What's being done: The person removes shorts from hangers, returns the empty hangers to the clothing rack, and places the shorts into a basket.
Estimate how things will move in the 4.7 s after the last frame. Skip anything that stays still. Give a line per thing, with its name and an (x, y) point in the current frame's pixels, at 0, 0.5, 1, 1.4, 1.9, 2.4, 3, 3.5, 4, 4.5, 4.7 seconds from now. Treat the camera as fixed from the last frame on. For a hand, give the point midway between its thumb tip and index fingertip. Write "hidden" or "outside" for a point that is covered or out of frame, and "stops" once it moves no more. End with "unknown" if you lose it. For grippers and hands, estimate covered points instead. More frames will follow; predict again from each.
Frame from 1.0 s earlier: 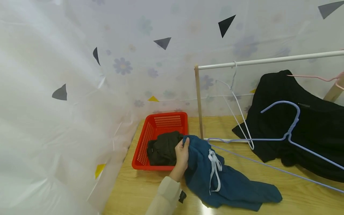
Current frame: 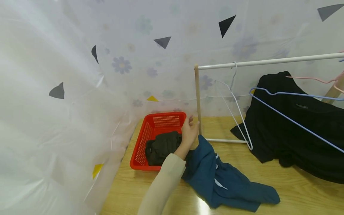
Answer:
blue hanger: hidden hidden (287, 104) (277, 107) (277, 106) (270, 102) stops
left hand: (197, 118) (199, 98) (201, 96) (200, 96) (200, 97) (199, 101) (190, 121) (173, 132) (147, 141) (135, 155) (136, 155)

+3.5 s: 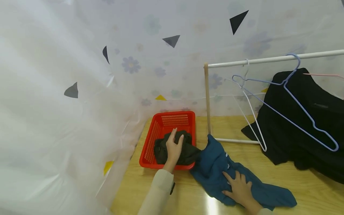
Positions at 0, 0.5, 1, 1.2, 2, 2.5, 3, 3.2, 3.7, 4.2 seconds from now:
blue shorts with white drawstring: (234, 180) (234, 178) (235, 179) (236, 180) (238, 177) (222, 164) (190, 141) (177, 134) (173, 138) (169, 144)
left hand: (181, 131) (156, 140) (145, 153) stops
right hand: (224, 183) (232, 179) (234, 179) (237, 180) (249, 168) (241, 153) (208, 126) (194, 120) (182, 125) (181, 142)

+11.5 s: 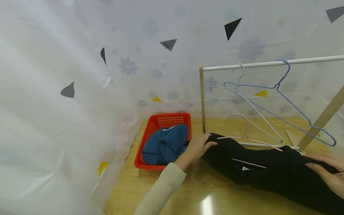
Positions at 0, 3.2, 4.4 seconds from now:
black shorts: (274, 170) (261, 168) (259, 167)
pink hanger: (248, 146) (237, 141) (246, 134)
left hand: (216, 142) (199, 146) (196, 139)
right hand: (307, 157) (326, 164) unknown

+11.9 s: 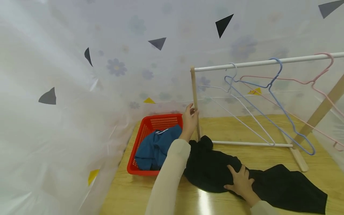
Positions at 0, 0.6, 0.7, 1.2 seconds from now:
black shorts: (251, 179) (248, 177) (248, 177) (234, 169)
left hand: (197, 106) (188, 121) (184, 122) (155, 129)
right hand: (228, 177) (238, 173) (238, 173) (239, 164)

